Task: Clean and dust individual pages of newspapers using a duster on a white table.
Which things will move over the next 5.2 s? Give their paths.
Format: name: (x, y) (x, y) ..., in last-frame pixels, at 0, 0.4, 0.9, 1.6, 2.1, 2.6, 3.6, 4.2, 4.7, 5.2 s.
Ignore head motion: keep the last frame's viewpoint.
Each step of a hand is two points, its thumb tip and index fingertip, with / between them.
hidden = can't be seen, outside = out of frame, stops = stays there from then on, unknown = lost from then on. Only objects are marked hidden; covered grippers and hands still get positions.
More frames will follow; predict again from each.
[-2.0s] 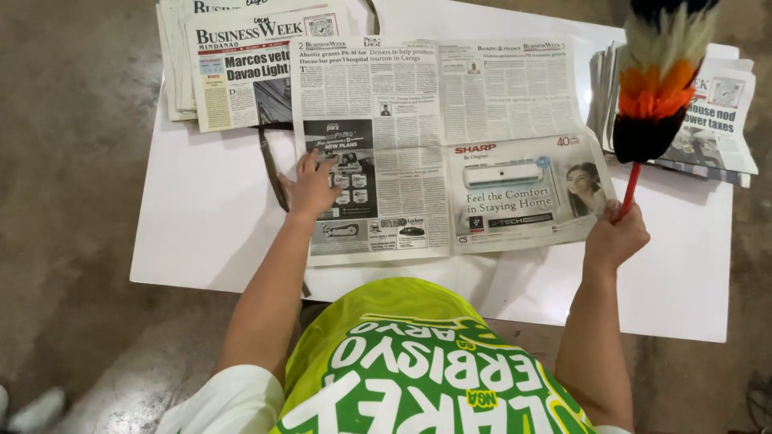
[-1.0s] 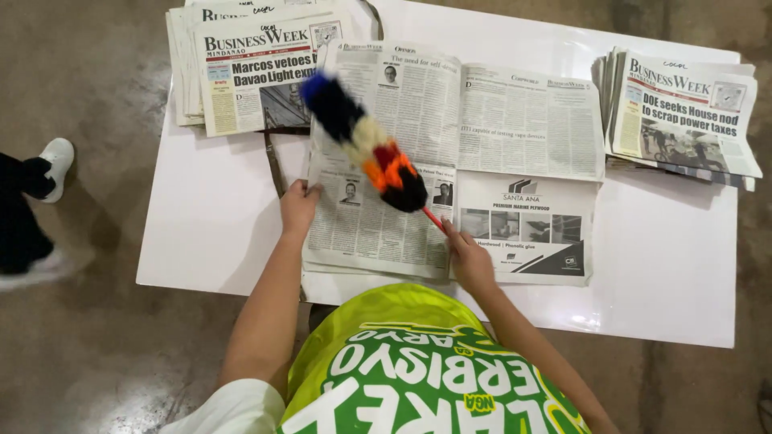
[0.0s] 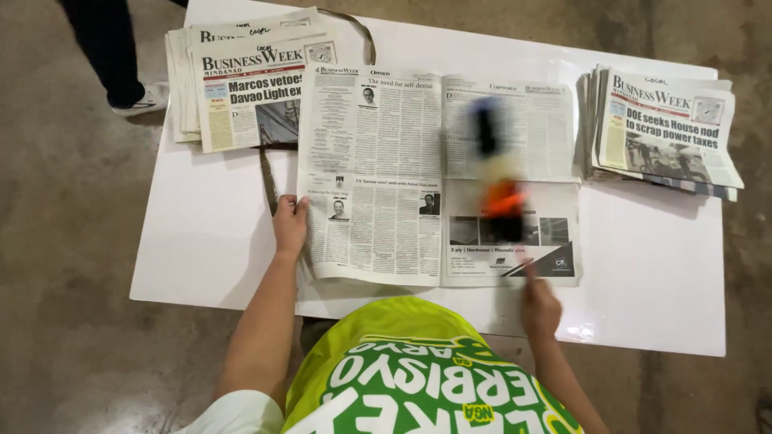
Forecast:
multicolored duster with red handle: (501, 195) (556, 173) (572, 160) (638, 138) (613, 109) (715, 168) (563, 141) (507, 136) (407, 172) (507, 128)
newspaper with 'Mindanao biz group' headline: (440, 178) (441, 173) (442, 169) (429, 169) (420, 178) (444, 170) (371, 172) (392, 161) (359, 157) (393, 166)
left hand: (305, 200)/(300, 202) (307, 199)/(300, 201) (307, 195)/(296, 191) (308, 179)/(278, 155) (495, 212)/(476, 155) (324, 189)/(314, 185) (314, 218)/(293, 191) (343, 189)/(370, 166) (251, 193)/(261, 173) (281, 206)/(297, 188)
right hand: (532, 283)/(526, 264) (555, 260)/(563, 272) (545, 248)/(565, 257) (563, 235)/(576, 247) (462, 231)/(497, 222) (578, 230)/(601, 251) (536, 234)/(531, 235) (488, 233)/(487, 224) (448, 252)/(443, 255) (435, 234)/(461, 218)

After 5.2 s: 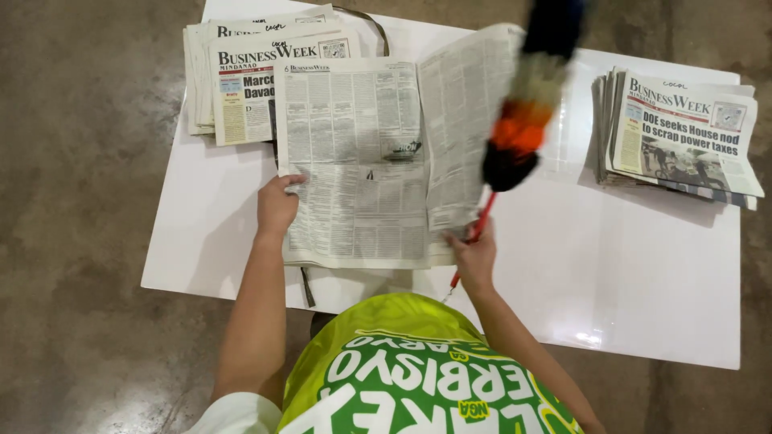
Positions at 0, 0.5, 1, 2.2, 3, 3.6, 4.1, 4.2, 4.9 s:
multicolored duster with red handle: (521, 127) (470, 150) (427, 135) (535, 140) (493, 155) (510, 151) (576, 147) (573, 150) (429, 187)
newspaper with 'Mindanao biz group' headline: (404, 163) (400, 165) (358, 166) (446, 161) (441, 169) (434, 167) (413, 178) (410, 179) (465, 183)
left hand: (292, 200)/(307, 182) (286, 190)/(298, 176) (292, 194)/(305, 178) (326, 218)/(329, 197) (317, 216)/(315, 200) (310, 214)/(304, 185) (281, 185)/(283, 142) (324, 161)/(307, 98) (402, 254)/(408, 220)
right hand: (444, 233)/(471, 217) (469, 246)/(479, 258) (403, 236)/(423, 209) (538, 226)/(541, 193) (515, 244)/(516, 214) (524, 245)/(522, 223) (548, 224)/(558, 208) (543, 232)/(553, 218) (501, 245)/(488, 227)

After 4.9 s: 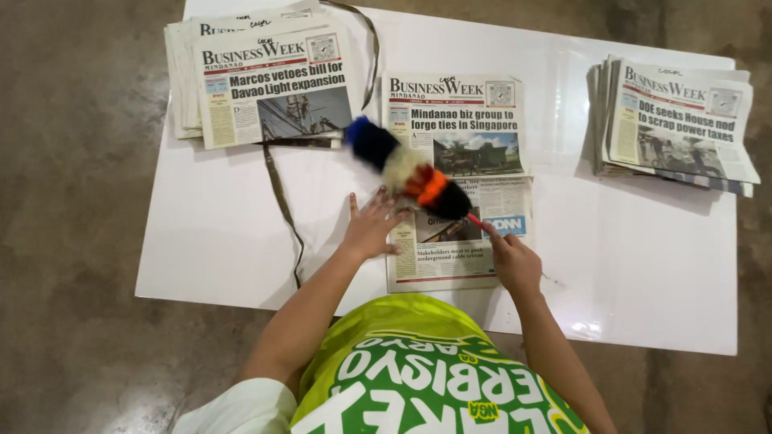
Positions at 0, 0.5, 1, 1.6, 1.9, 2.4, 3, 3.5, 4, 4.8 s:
multicolored duster with red handle: (423, 183) (466, 183) (622, 164) (454, 193) (464, 177) (619, 128) (433, 218) (501, 182) (761, 158) (697, 154)
newspaper with 'Mindanao biz group' headline: (460, 178) (453, 186) (461, 181) (425, 185) (423, 186) (470, 117) (430, 237) (437, 240) (586, 162) (659, 123)
left hand: (398, 252)/(403, 218) (398, 205)/(398, 171) (422, 185)/(413, 181) (367, 230)/(366, 226) (367, 230)/(364, 226) (359, 180)/(366, 170) (360, 241)/(355, 238) (376, 227)/(377, 211) (508, 175)/(497, 154) (586, 154)/(593, 152)
right hand: (498, 240)/(484, 222) (510, 262)/(506, 241) (583, 260)/(597, 244) (514, 258)/(507, 237) (517, 249)/(509, 233) (575, 232)/(590, 214) (500, 274)/(489, 257) (492, 264)/(500, 278) (662, 250)/(654, 255) (701, 250)/(704, 226)

